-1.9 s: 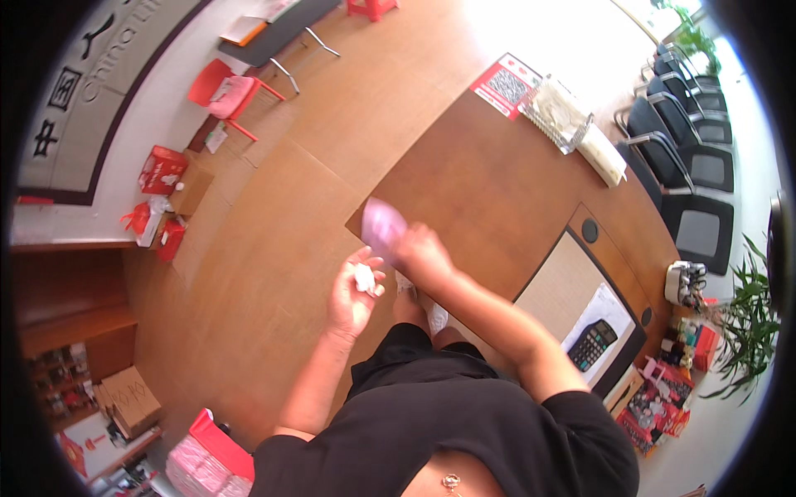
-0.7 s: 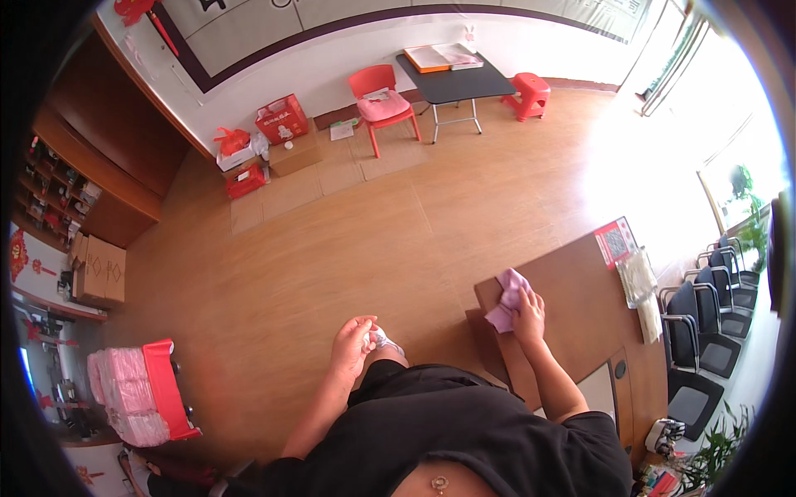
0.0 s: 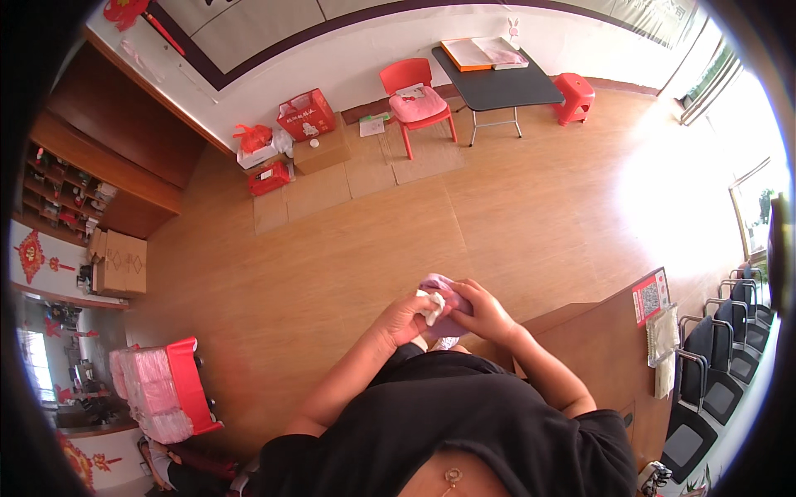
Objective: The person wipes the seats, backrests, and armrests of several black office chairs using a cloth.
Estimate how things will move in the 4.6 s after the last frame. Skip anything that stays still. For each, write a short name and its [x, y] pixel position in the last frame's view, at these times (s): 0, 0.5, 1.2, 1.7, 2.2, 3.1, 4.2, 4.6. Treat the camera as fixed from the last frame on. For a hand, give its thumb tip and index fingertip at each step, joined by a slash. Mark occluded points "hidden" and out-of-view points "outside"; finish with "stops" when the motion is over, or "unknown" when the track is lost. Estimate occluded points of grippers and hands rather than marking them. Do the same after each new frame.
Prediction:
purple cleaning cloth: [448, 306] [466, 221] [535, 208] [600, 196] [675, 185] [725, 241] [717, 316] [705, 355]
crumpled white tissue: [432, 306] [489, 217] [634, 344] [678, 305] [698, 279] hidden hidden hidden
left hand: [433, 301]/[444, 293] [450, 215]/[471, 227] [532, 181]/[535, 194] [597, 170]/[599, 179] [671, 164]/[672, 171] [722, 227]/[718, 233] [726, 311]/[717, 318] [704, 352]/[698, 358]
right hand: [451, 316]/[447, 286] [463, 237]/[462, 231] [623, 354]/[623, 355] [647, 318]/[653, 313] [676, 194]/[678, 198] [732, 249]/[733, 256] [715, 327]/[711, 325] [711, 349]/[708, 361]

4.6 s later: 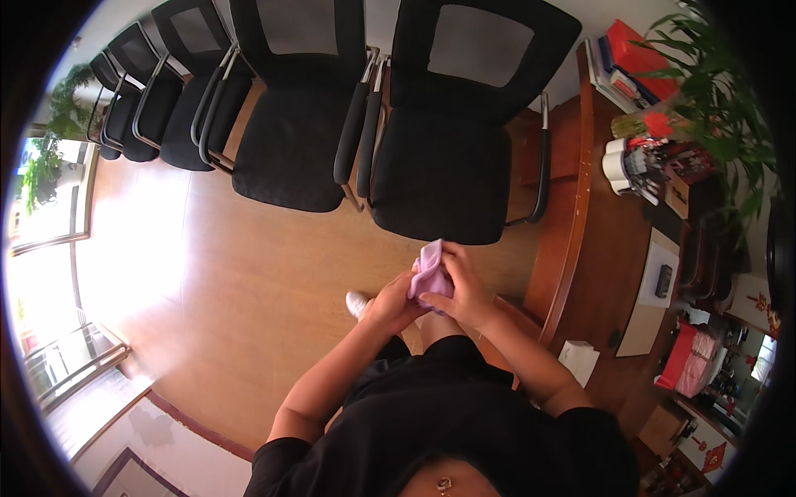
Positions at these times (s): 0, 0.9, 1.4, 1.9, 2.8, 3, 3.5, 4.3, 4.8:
purple cleaning cloth: [430, 276] [388, 197] [432, 240] [469, 231] [415, 231] [380, 152] [381, 170] [385, 168] [425, 227]
crumpled white tissue: hidden hidden hidden [582, 404] [444, 212] [421, 180] [413, 200] [441, 173] hidden
left hand: [415, 269]/[435, 267] [383, 198]/[393, 194] [439, 233]/[440, 227] [475, 225]/[471, 219] [411, 232]/[410, 229] [377, 168]/[374, 158] [382, 184]/[385, 163] [386, 178]/[393, 160] [410, 234]/[417, 219]
right hand: [423, 293]/[430, 255] [435, 208]/[445, 188] [596, 412]/[600, 417] [580, 405]/[578, 405] [447, 208]/[447, 207] [418, 175]/[422, 171] [412, 202]/[416, 191] [444, 174]/[441, 163] [405, 260]/[405, 260]

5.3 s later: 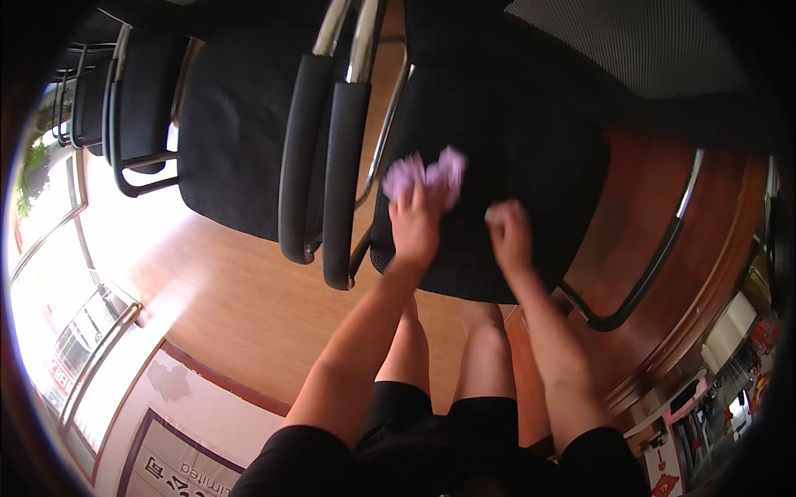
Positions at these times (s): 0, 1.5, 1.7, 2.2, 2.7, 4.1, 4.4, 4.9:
purple cleaning cloth: [425, 179] hidden hidden outside hidden hidden hidden [723, 170]
left hand: [429, 202]/[436, 183] [376, 153]/[349, 82] [350, 151]/[332, 94] outside unknown

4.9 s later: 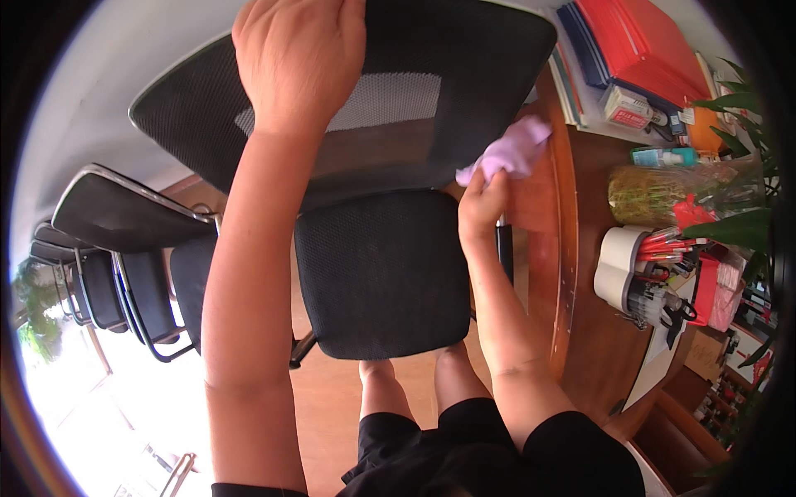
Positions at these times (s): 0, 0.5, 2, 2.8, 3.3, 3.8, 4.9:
purple cleaning cloth: [510, 152] [419, 59] [296, 228] [333, 292] [380, 321] [297, 256] [325, 414]
left hand: outside [309, 267]/[318, 237] [314, 282]/[302, 267] [334, 306]/[325, 297] [387, 332]/[386, 323] [309, 270]/[303, 262] [305, 404]/[304, 390]
right hand: [480, 163]/[487, 152] [395, 83]/[423, 54] [315, 243]/[302, 232] [342, 290]/[330, 286] [403, 329]/[401, 323] [315, 265]/[315, 254] [322, 390]/[304, 385]

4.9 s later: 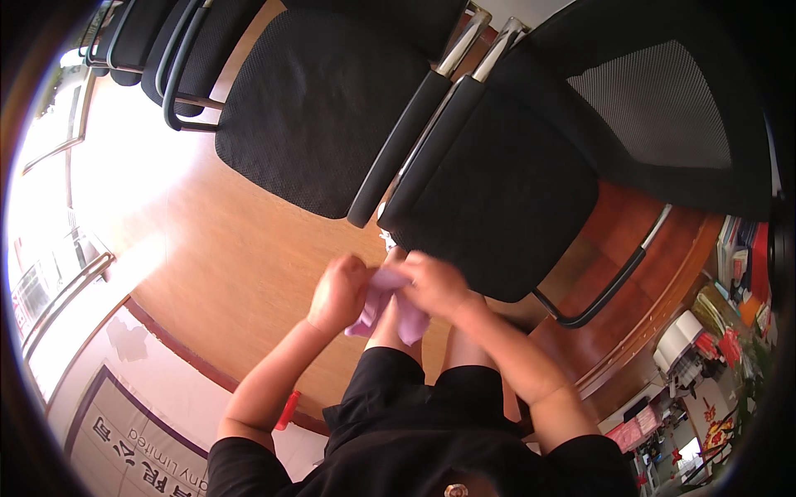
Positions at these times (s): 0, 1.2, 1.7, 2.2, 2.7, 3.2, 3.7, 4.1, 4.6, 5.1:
purple cleaning cloth: [389, 306] [490, 228] [559, 185] [547, 225] [499, 257] [495, 112] [542, 245] [580, 224] [498, 260] [413, 289]
left hand: [366, 279]/[380, 262] [471, 231]/[483, 223] [551, 189]/[540, 199] [494, 240]/[509, 231] [448, 253]/[472, 240] [476, 230]/[487, 207] [499, 236]/[518, 225] [526, 215]/[547, 205] [446, 261]/[467, 253] [407, 292]/[414, 269]
right hand: [404, 275]/[387, 256] [483, 238]/[485, 228] [545, 200]/[565, 182] [536, 236]/[543, 223] [499, 260]/[504, 247] [477, 112]/[481, 107] [528, 253]/[542, 237] [568, 228]/[587, 222] [497, 273]/[503, 257] [411, 284]/[410, 275]

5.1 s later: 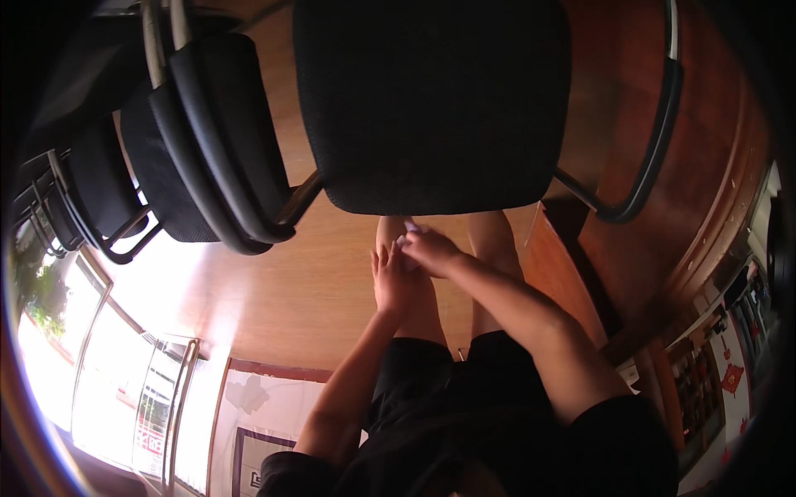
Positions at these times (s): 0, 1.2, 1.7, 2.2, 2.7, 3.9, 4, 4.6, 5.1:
purple cleaning cloth: [408, 242] [638, 202] [642, 207] [673, 80] [673, 24] [669, 85] [674, 112] [564, 20] outside
left hand: [401, 252]/[393, 224] [655, 93]/[641, 121] [614, 100]/[624, 144] [595, 149]/[595, 164] [618, 53]/[627, 28] [635, 144]/[623, 133] [628, 145]/[617, 132] [398, 133]/[405, 83] [438, 89]/[448, 52]
right hand: [402, 240]/[399, 228] [629, 196]/[650, 182] [622, 208]/[653, 181] [657, 86]/[679, 65] [662, 32]/[684, 23] [671, 86]/[674, 87] [676, 111]/[675, 110] [540, 18]/[554, 10] outside

